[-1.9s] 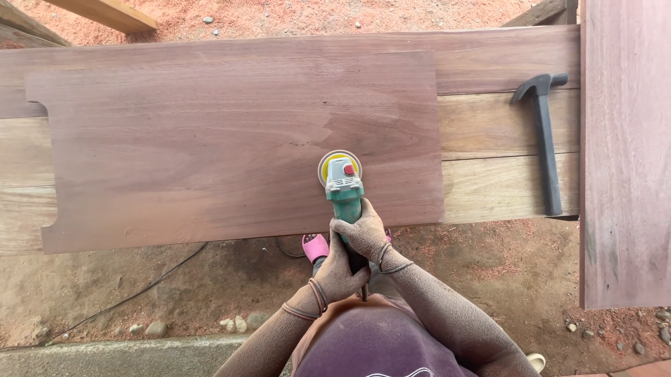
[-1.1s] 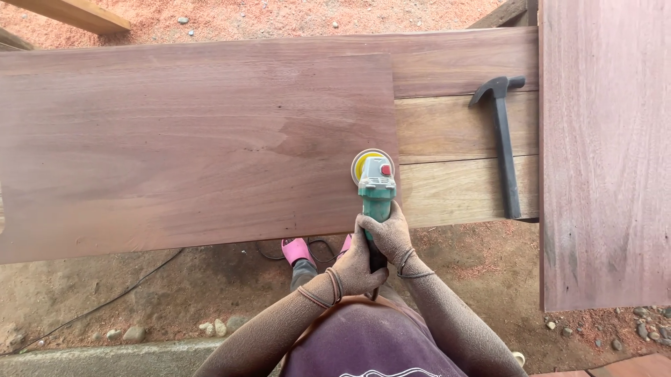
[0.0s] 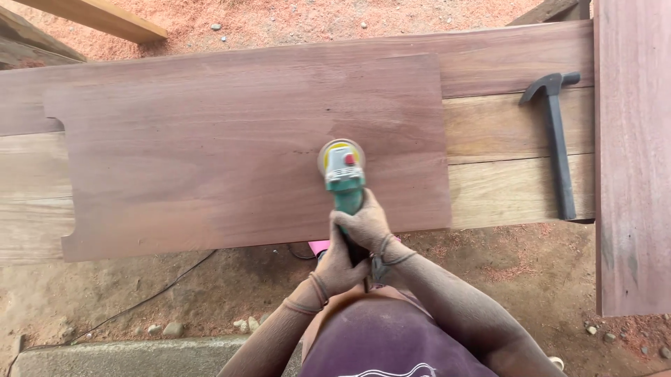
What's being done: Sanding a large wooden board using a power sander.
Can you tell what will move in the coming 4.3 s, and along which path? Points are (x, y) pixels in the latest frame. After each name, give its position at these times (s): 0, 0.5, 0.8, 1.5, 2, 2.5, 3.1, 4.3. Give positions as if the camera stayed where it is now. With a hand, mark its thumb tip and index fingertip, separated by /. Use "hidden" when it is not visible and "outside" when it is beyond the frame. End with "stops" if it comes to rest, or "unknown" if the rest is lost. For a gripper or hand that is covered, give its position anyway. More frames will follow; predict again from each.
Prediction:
green angle grinder with yellow sanding disc: (346, 186) (297, 190) (332, 184) (402, 175) (442, 170) (472, 171) (318, 171) (416, 159)
left hand: (371, 259)/(348, 213) (327, 260)/(291, 216) (355, 256)/(322, 209) (412, 251)/(377, 200) (443, 245)/(418, 190) (464, 247)/(442, 186) (351, 238)/(315, 198) (425, 233)/(389, 183)
right hand: (334, 213)/(350, 192) (288, 220)/(306, 196) (322, 210)/(339, 192) (388, 197)/(401, 184) (426, 191)/(437, 179) (451, 188)/(462, 179) (310, 200)/(325, 177) (401, 181)/(412, 171)

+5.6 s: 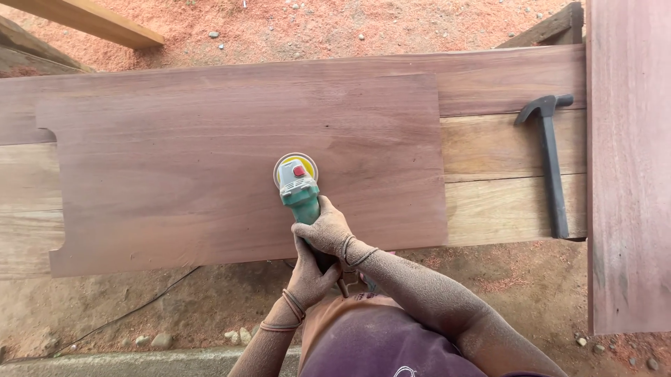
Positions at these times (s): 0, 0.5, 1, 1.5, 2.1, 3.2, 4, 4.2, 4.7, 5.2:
green angle grinder with yellow sanding disc: (301, 197) (360, 191) (428, 188) (476, 188) (347, 203) (468, 191) (356, 208) (354, 211) (425, 204) (486, 204)
left hand: (337, 263)/(304, 226) (383, 266)/(346, 219) (440, 264)/(402, 213) (476, 264)/(446, 206) (380, 272)/(344, 231) (474, 268)/(440, 213) (393, 277)/(358, 235) (390, 280)/(353, 239) (448, 281)/(407, 232) (491, 282)/(456, 225)
right hand: (294, 228)/(312, 199) (349, 220)/(364, 201) (416, 212)/(428, 198) (458, 208)/(467, 196) (340, 233)/(354, 207) (455, 215)/(463, 202) (353, 239)/(367, 209) (351, 243)/(365, 214) (415, 233)/(426, 213) (470, 227)/(479, 212)

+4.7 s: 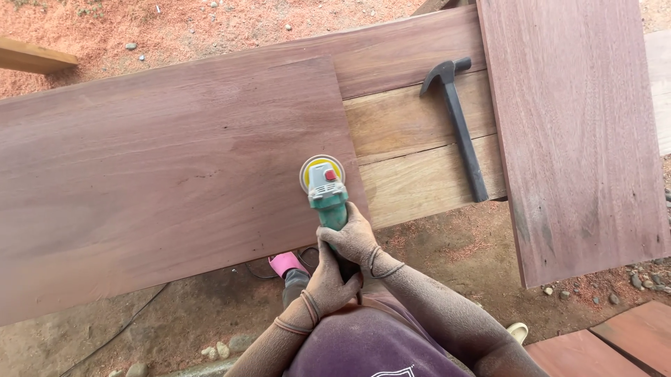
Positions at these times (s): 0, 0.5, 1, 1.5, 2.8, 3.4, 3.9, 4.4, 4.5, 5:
green angle grinder with yellow sanding disc: (329, 201) (388, 192) (355, 196) (396, 197) (218, 187) (279, 167) (312, 162) (343, 155) (349, 154) (344, 151)
left hand: (359, 276)/(316, 231) (401, 269)/(364, 217) (382, 271)/(343, 223) (406, 277)/(370, 221) (260, 253)/(219, 212) (311, 235)/(271, 189) (339, 234)/(296, 188) (363, 232)/(325, 182) (365, 230)/(329, 181) (358, 228)/(321, 176)
right hand: (319, 232)/(334, 209) (374, 218)/(387, 200) (345, 226)/(359, 205) (379, 223)/(392, 205) (209, 219)/(230, 194) (269, 195)/(287, 176) (300, 189)/(317, 172) (328, 181)/(343, 166) (334, 179)/(347, 164) (329, 174)/(344, 158)

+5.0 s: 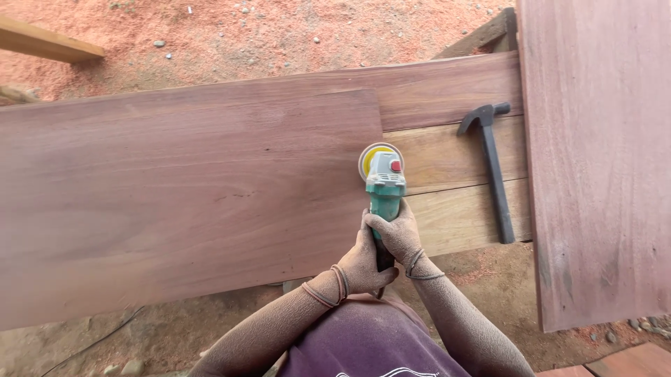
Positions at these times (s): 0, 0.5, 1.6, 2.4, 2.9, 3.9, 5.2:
green angle grinder with yellow sanding disc: (385, 192) (236, 216) (333, 189) (380, 185) (399, 187) (212, 203) (336, 166)
left hand: (394, 271)/(358, 213) (288, 274)/(255, 245) (359, 263)/(320, 210) (392, 262)/(355, 207) (405, 266)/(373, 203) (260, 264)/(226, 234) (357, 239)/(326, 190)
right hand: (369, 216)/(382, 197) (231, 247)/(251, 215) (319, 216)/(335, 198) (364, 209)/(375, 194) (382, 210)/(393, 196) (203, 234)/(226, 203) (322, 191)/(338, 176)

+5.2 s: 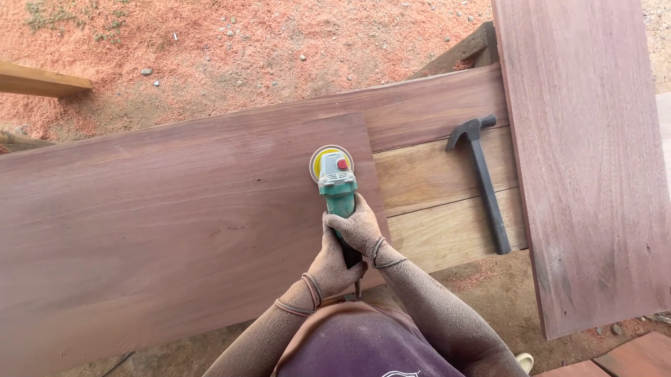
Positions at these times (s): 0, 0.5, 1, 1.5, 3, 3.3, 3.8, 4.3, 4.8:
green angle grinder with yellow sanding disc: (338, 191) (369, 184) (392, 186) (371, 190) (314, 185) (338, 179) (375, 176) (377, 180) (214, 216)
left hand: (364, 263)/(329, 214) (389, 259)/(357, 209) (406, 264)/(367, 210) (384, 271)/(350, 215) (339, 257)/(302, 209) (360, 254)/(318, 206) (387, 253)/(352, 194) (382, 260)/(351, 198) (259, 278)/(213, 243)
right hand: (325, 217)/(340, 199) (355, 210)/(368, 194) (378, 211)/(389, 198) (356, 216)/(370, 199) (301, 211)/(318, 193) (325, 205)/(339, 189) (359, 197)/(370, 185) (360, 200)/(371, 190) (208, 246)/(227, 220)

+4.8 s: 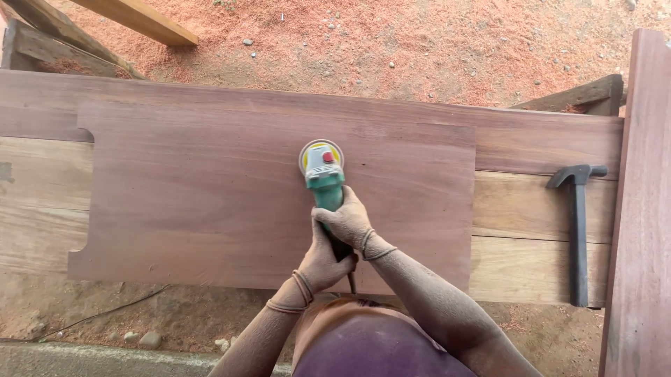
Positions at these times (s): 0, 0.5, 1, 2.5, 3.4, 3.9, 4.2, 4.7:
green angle grinder with yellow sanding disc: (326, 184) (360, 186) (419, 196) (400, 175) (471, 182) (497, 189) (474, 181) (455, 171)
left hand: (353, 256)/(316, 209) (375, 261)/(339, 209) (414, 277)/(390, 210) (404, 251)/(375, 197) (470, 258)/(444, 200) (480, 263)/(468, 202) (467, 253)/(450, 196) (452, 243)/(437, 192)
right hand: (316, 210)/(332, 191) (344, 212)/(360, 195) (398, 215)/(411, 206) (383, 196)/(396, 187) (452, 201)/(461, 193) (475, 204)/(482, 199) (456, 197)/(464, 189) (434, 190)/(448, 180)

